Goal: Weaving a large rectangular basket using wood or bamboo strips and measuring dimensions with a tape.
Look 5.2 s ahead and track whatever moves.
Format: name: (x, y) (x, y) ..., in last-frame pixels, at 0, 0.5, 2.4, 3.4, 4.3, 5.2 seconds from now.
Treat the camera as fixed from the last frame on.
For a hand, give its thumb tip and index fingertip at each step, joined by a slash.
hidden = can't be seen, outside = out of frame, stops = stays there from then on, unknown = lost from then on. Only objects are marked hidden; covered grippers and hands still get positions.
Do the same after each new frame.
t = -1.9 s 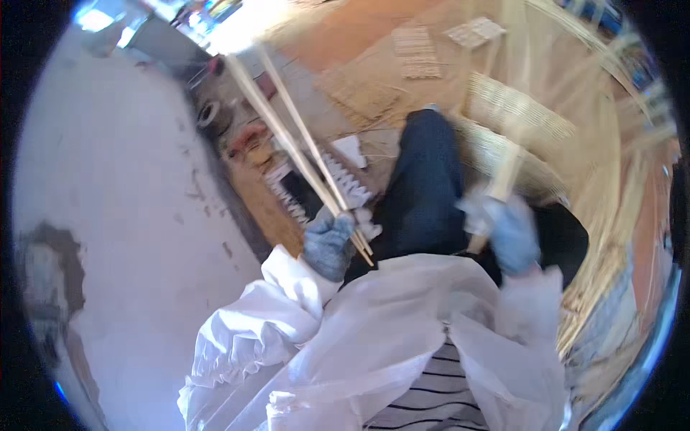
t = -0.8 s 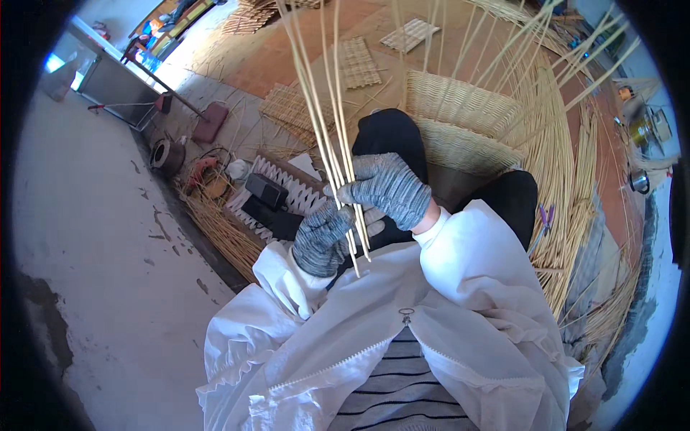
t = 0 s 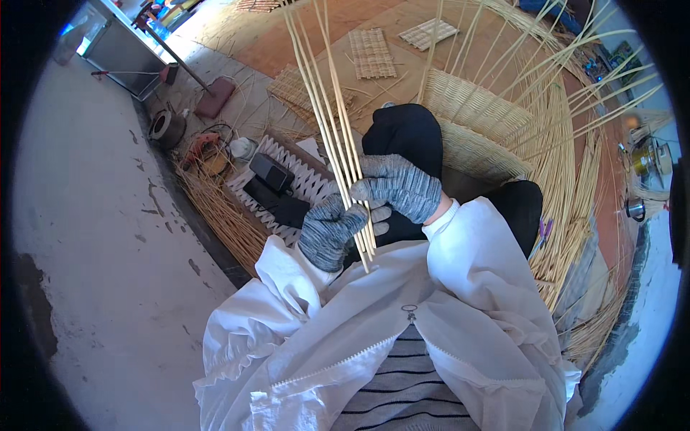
rectangular wicker basket: (474, 127) (474, 127) (474, 127) (474, 127) (474, 127) (439, 122)
bunch of willow rods: (334, 135) (339, 144) (589, 199) (398, 142) (401, 134) (355, 73)
left hand: (363, 214)/(368, 195) (350, 206)/(363, 181) (468, 230)/(480, 214) (442, 168)/(453, 169) (443, 163)/(451, 170) (389, 93)/(393, 95)
right hand: (356, 194)/(340, 177) (355, 176)/(339, 173) (485, 224)/(472, 192) (473, 157)/(472, 157) (457, 154)/(458, 153) (398, 84)/(403, 86)

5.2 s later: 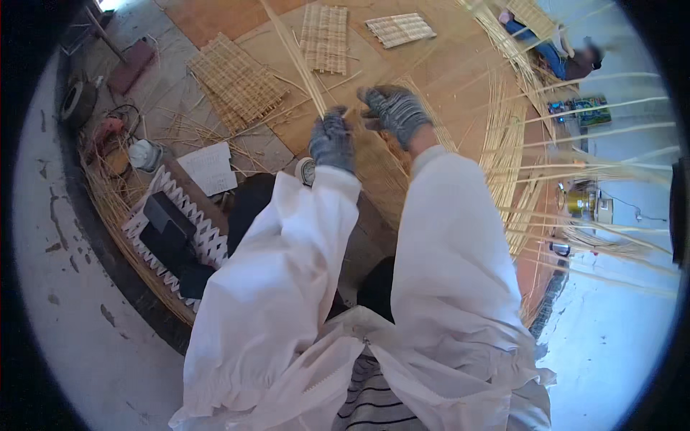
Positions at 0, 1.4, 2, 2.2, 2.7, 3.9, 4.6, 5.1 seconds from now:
rectangular wicker basket: (390, 156) (400, 167) (400, 167) (400, 167) (397, 172) (434, 163) stops
bunch of willow rods: (302, 70) (369, 208) (365, 189) (366, 179) (349, 133) (367, 180) (376, 177) (379, 161)
left hand: (341, 115)/(345, 115) (402, 255)/(403, 259) (422, 249)/(426, 253) (426, 259)/(424, 260) (379, 201)/(373, 200) (386, 218)/(390, 225) (403, 217)/(407, 224) (426, 219)/(428, 220)
right hand: (358, 102)/(362, 101) (444, 270)/(442, 268) (422, 259)/(426, 258) (426, 259)/(427, 257) (410, 271)/(416, 268) (457, 248)/(454, 243) (436, 225)/(439, 221) (430, 219)/(436, 217)

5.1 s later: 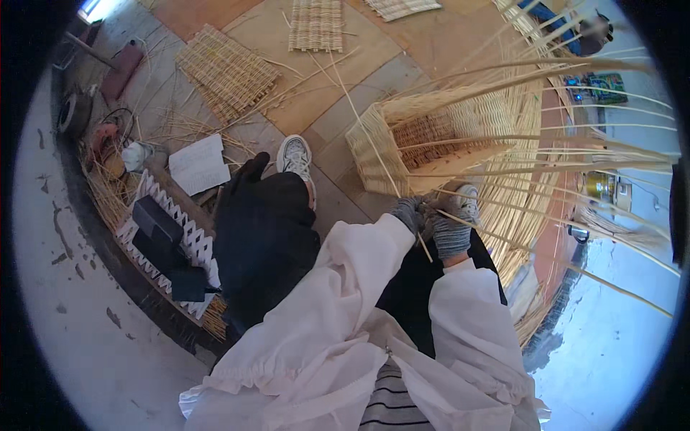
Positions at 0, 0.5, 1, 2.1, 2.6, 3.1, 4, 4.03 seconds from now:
bunch of willow rods: (369, 140) (372, 131) (404, 100) (466, 137) (365, 204) outside (72, 109) (69, 111)
single long willow rod: (296, 84) (296, 84) (292, 79) hidden hidden (134, 255) (165, 140) (167, 129)
left hand: (427, 201)/(429, 202) (403, 212)/(398, 214) (269, 100)/(264, 102) unknown
right hand: (427, 206)/(433, 202) (422, 238)/(420, 227) (351, 252)/(354, 254) (371, 310)/(356, 301) (370, 361)/(365, 353) (256, 131)/(255, 111) (155, 182)/(181, 174) (156, 186)/(189, 174)

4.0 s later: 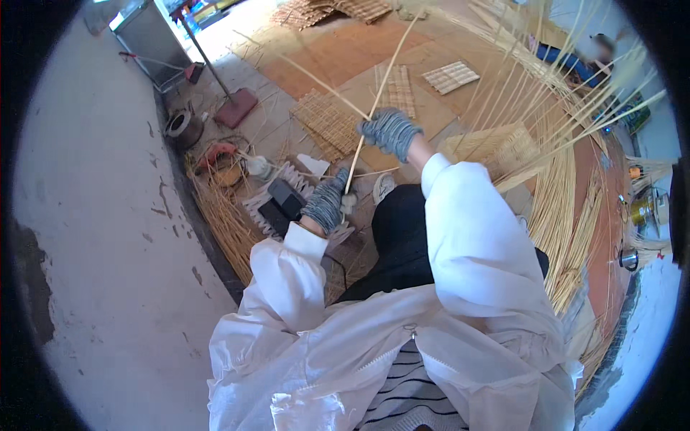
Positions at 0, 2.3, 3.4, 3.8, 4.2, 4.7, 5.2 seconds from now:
rectangular wicker basket: (494, 156) (494, 156) (466, 165) (451, 156) (451, 180) (460, 185) (468, 187)
bunch of willow rods: (315, 80) (576, 349) hidden hidden hidden hidden hidden
single long willow rod: (376, 103) (567, 361) (566, 382) (565, 341) (548, 283) (553, 302) (567, 326)
left hand: (342, 175)/(350, 181) (477, 343)/(485, 340) (409, 147)/(409, 146) (462, 202)/(458, 200) (460, 240)/(448, 235) (456, 243)/(457, 239) (457, 260)/(465, 245)
right hand: (355, 129)/(366, 134) (514, 362)/(515, 357) (551, 324)/(546, 321) (524, 286)/(521, 283) (477, 275)/(475, 272) (481, 260)/(480, 260) (481, 253)/(482, 252)

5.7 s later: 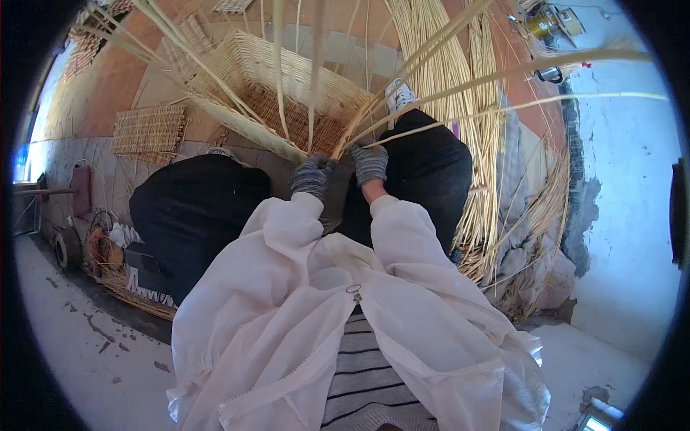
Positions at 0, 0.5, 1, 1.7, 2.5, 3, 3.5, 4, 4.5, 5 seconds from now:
rectangular wicker basket: (282, 102) (274, 105) (276, 108) (261, 117) (271, 106) (263, 105) (283, 75) (337, 47) (338, 91) (407, 77)
single long willow rod: (496, 111) (465, 86) (497, 222) (453, 239) (451, 180) (477, 210) hidden hidden hidden hidden
left hand: (335, 163)/(327, 160) (337, 164)/(322, 162) (343, 189)/(345, 185) (340, 174)/(343, 171) (364, 173)/(367, 175) (362, 177)/(363, 174) (238, 120)/(229, 115) (266, 88)/(258, 81) (165, 96)/(171, 88) (164, 81)/(166, 74)
right hand: (349, 144)/(356, 140) (369, 136)/(369, 134) (358, 174)/(353, 170) (343, 178)/(339, 170) (352, 165)/(352, 166) (345, 167)/(348, 166) (404, 102)/(408, 105) (416, 96)/(412, 94) (484, 58)/(486, 41) (478, 74)/(481, 63)

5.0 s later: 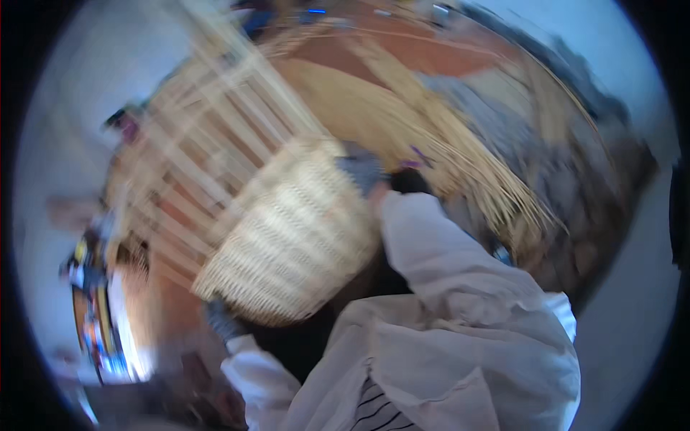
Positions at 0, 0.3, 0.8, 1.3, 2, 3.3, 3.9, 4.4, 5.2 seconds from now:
rectangular wicker basket: (291, 232) (287, 221) (286, 238) (284, 220) (290, 230) (306, 223) (304, 224) (307, 225) (303, 233)
blue tape measure: hidden (474, 214) (464, 212) (454, 210) (383, 194) (340, 310) (329, 321) (324, 326) (324, 333)
left hand: (218, 290)/(216, 285) (210, 270)/(215, 268) (221, 292)/(218, 295) (235, 274)/(226, 268) (254, 282)/(231, 284) (211, 183)/(214, 177) (229, 179)/(237, 182) (235, 189)/(241, 186) (232, 191)/(235, 189)
right hand: (342, 158)/(339, 146) (427, 215)/(424, 209) (454, 249)/(458, 241) (461, 182)/(456, 188) (382, 160)/(383, 169) (327, 282)/(326, 291) (312, 299)/(311, 307) (311, 301)/(309, 308) (311, 311)/(310, 313)

